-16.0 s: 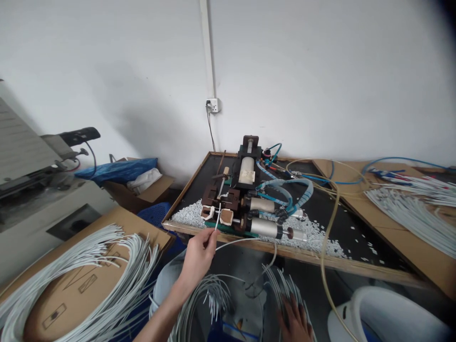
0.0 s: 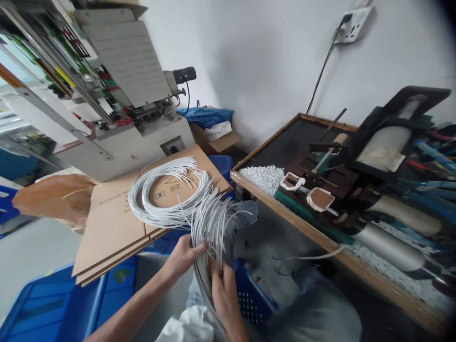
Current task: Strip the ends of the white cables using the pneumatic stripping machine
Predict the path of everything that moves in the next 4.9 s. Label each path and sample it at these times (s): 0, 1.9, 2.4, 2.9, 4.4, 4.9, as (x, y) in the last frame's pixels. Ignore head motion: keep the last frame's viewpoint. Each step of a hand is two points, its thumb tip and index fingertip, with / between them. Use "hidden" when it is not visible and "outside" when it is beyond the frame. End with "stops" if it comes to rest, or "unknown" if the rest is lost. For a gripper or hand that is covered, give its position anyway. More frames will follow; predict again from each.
bundle of white cables: (209, 245) (186, 254) (181, 264) (174, 269) hidden (189, 233)
left hand: (210, 244)/(208, 249) (185, 254)/(189, 263) (175, 258)/(167, 252) (188, 260)/(186, 269) unknown

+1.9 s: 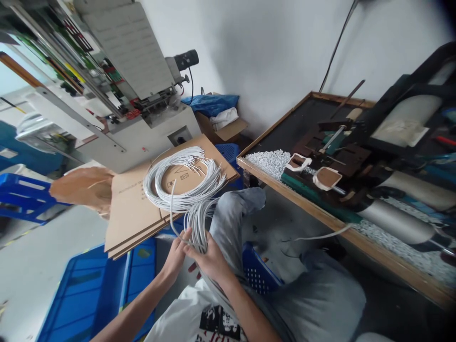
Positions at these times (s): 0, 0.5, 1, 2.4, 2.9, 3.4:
bundle of white cables: (197, 231) (194, 239) (188, 244) hidden (199, 214) (208, 225)
left hand: (196, 230)/(201, 238) (188, 234)/(181, 230) (200, 236)/(198, 244) unknown

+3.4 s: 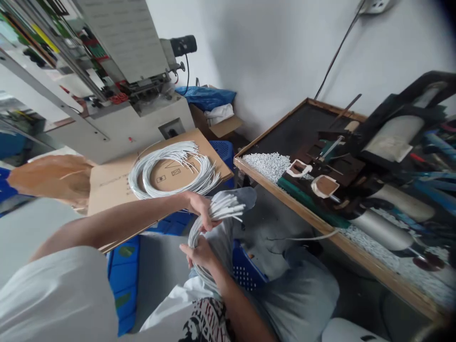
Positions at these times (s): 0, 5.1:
bundle of white cables: (203, 226) (344, 305)
left hand: (210, 232)/(209, 225) (323, 301)/(320, 280)

